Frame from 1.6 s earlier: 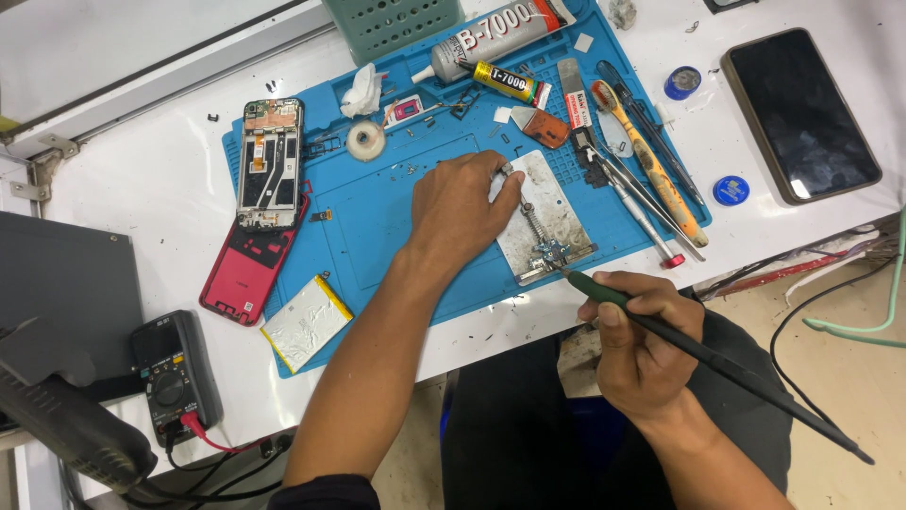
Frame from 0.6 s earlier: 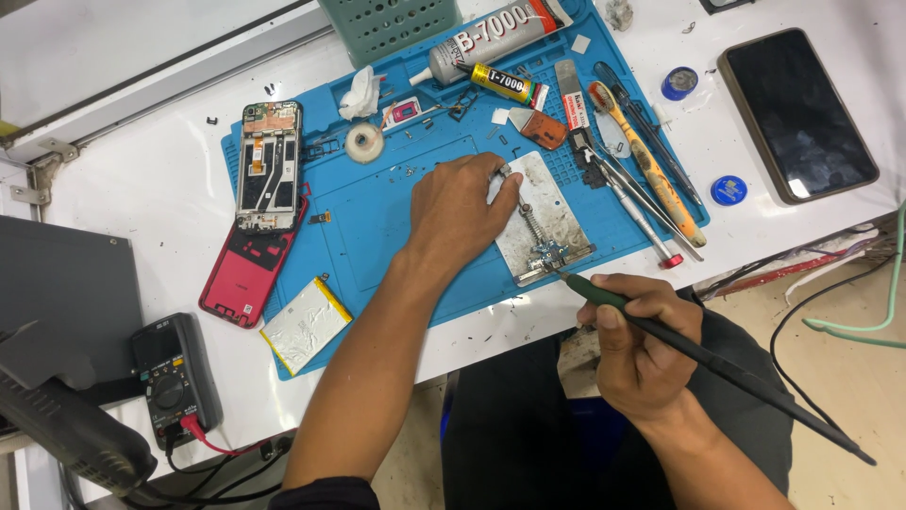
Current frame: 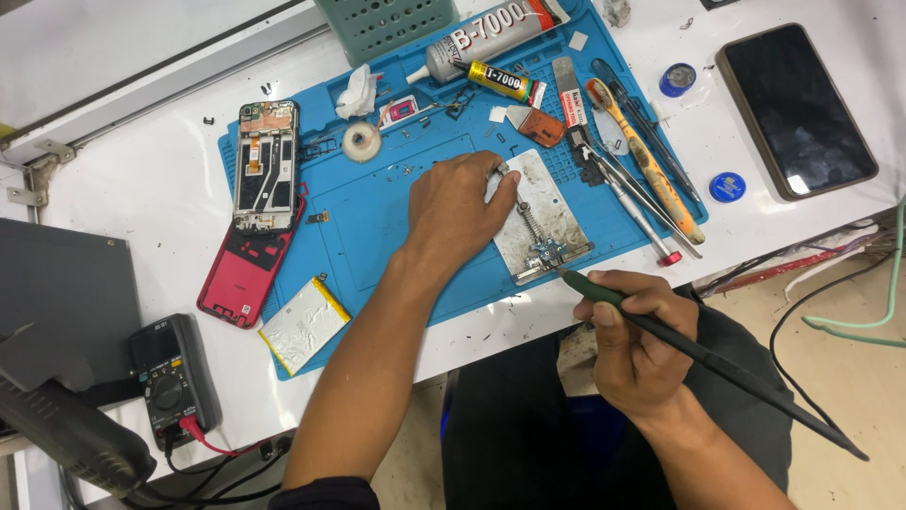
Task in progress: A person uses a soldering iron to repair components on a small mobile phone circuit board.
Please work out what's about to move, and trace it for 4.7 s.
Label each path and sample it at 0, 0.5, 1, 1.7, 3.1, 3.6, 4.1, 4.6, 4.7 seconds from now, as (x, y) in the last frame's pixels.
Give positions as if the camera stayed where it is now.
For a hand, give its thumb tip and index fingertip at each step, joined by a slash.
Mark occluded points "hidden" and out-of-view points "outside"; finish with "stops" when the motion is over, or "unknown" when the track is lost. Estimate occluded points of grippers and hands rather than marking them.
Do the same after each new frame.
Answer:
left hand: (513, 173)/(501, 163) (513, 173)/(501, 163) (513, 173)/(501, 162) (513, 173)/(501, 163) (511, 175)/(503, 165) (503, 186)/(504, 158) (509, 188)/(516, 169) (510, 188)/(512, 174) (507, 192)/(509, 180)

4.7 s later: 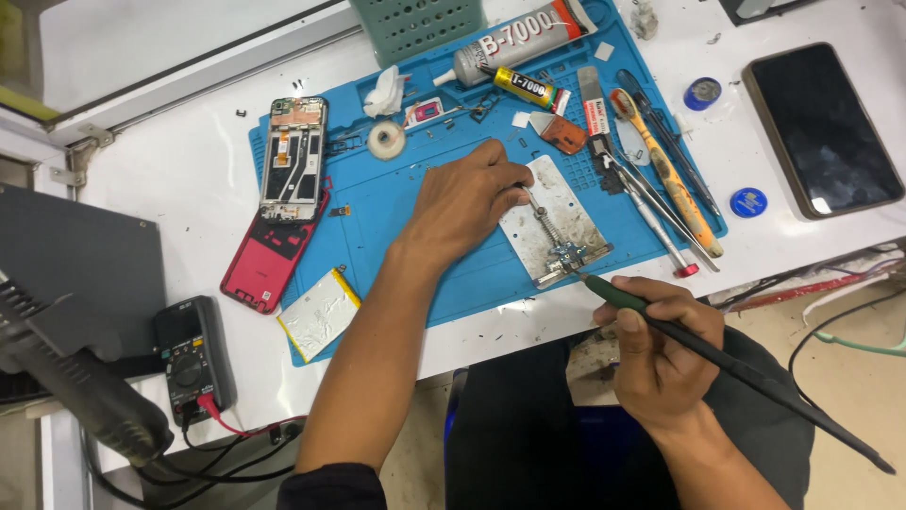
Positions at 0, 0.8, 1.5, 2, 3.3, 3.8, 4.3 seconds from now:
green and black soldering iron: (682, 336) (687, 329) (694, 334) (691, 341) (669, 350) (660, 355) (654, 354)
right hand: (632, 319)/(655, 312) (637, 314)/(666, 302) (643, 318)/(679, 314) (648, 325)/(669, 321) (626, 329)/(648, 334) (618, 333)/(638, 342) (615, 337)/(634, 339)

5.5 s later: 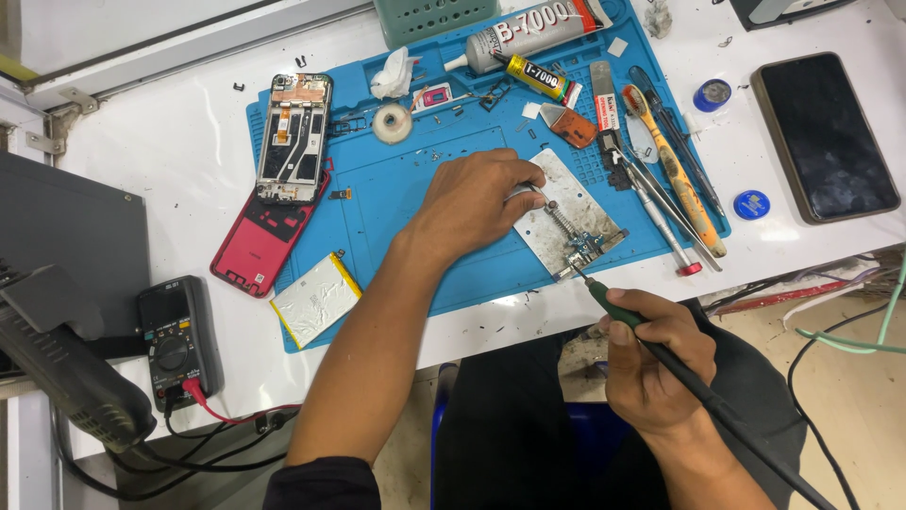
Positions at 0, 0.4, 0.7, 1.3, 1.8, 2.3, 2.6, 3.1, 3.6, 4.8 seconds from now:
green and black soldering iron: (661, 350) (652, 351) (650, 354) (617, 370) (607, 373) stops
right hand: (619, 328)/(641, 333) (612, 327)/(639, 331) (610, 329)/(635, 335) (586, 343)/(592, 341) (581, 344)/(584, 351) stops

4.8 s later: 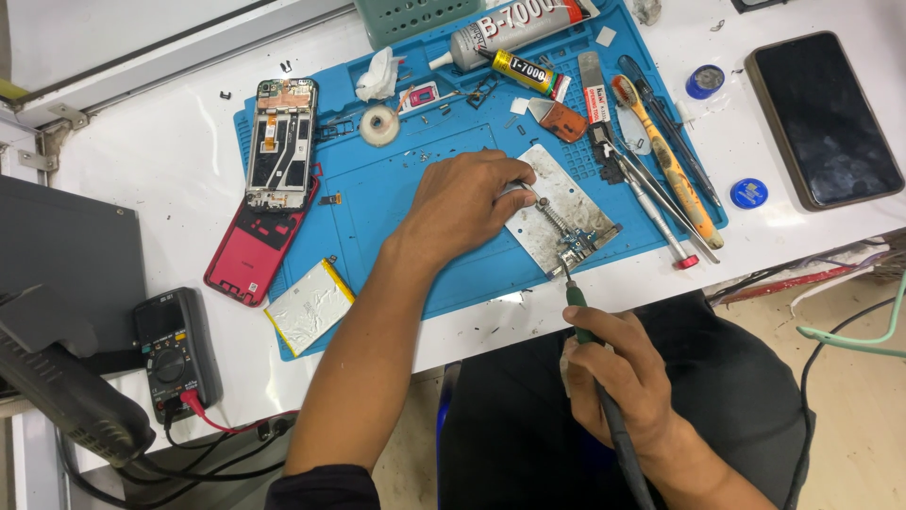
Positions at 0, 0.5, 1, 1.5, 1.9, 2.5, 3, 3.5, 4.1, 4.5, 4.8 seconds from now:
green and black soldering iron: (597, 375) (597, 373) (600, 374) (597, 373) (600, 372) (600, 372) (598, 371) (597, 371) (626, 378) (687, 378) (709, 373)
metal clamp holder with small circuit board: (553, 213) (553, 212) (553, 212) (553, 213) (553, 212) (553, 212) (553, 212) (553, 213) (542, 212) (523, 219) (509, 242)
left hand: (532, 195)/(530, 184) (532, 195)/(531, 183) (532, 196)/(532, 183) (532, 195)/(532, 182) (533, 195)/(531, 184) (532, 196)/(531, 183) (532, 195)/(531, 183) (532, 195)/(532, 183) (524, 198)/(519, 192) (510, 213)/(499, 208) (490, 247)/(478, 251)
right hand: (570, 344)/(573, 355) (572, 343)/(574, 355) (574, 347)/(578, 356) (569, 342)/(573, 352) (572, 345)/(576, 354) (574, 345)/(579, 354) (571, 342)/(575, 352) (572, 341)/(576, 350) (595, 349)/(602, 359) (650, 353)/(658, 361) (667, 353)/(682, 353)

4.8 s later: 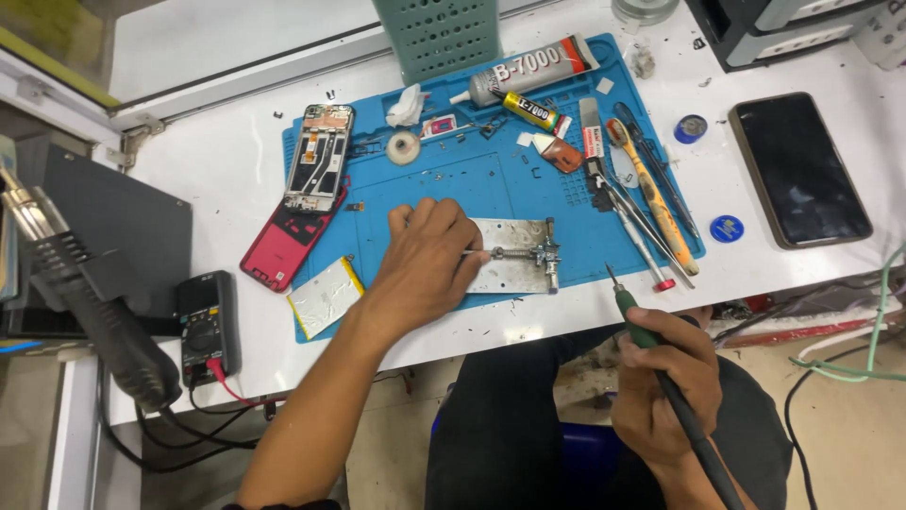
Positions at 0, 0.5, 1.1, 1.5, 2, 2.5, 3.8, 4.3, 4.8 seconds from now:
green and black soldering iron: (661, 373) (673, 368) (684, 347) (684, 351) (650, 339) (639, 332) (641, 340) (671, 332) (665, 343)
metal clamp holder with small circuit board: (505, 255) (555, 268) (567, 271) (560, 276) stops
left hand: (483, 253)/(472, 255) (531, 287)/(521, 305) (561, 296)/(535, 323) (586, 509)/outside (599, 466)/(592, 470) (599, 457)/(590, 467) (580, 425)/(576, 418) (496, 236)/(494, 232) (546, 229)/(556, 207)
right hand: (627, 354)/(638, 353) (642, 351)/(648, 343) (651, 321)/(660, 327) (656, 333)/(660, 325) (624, 310)/(634, 303) (613, 298)/(625, 303) (610, 303)/(619, 299) (625, 287)/(628, 290) (630, 297)/(635, 296)

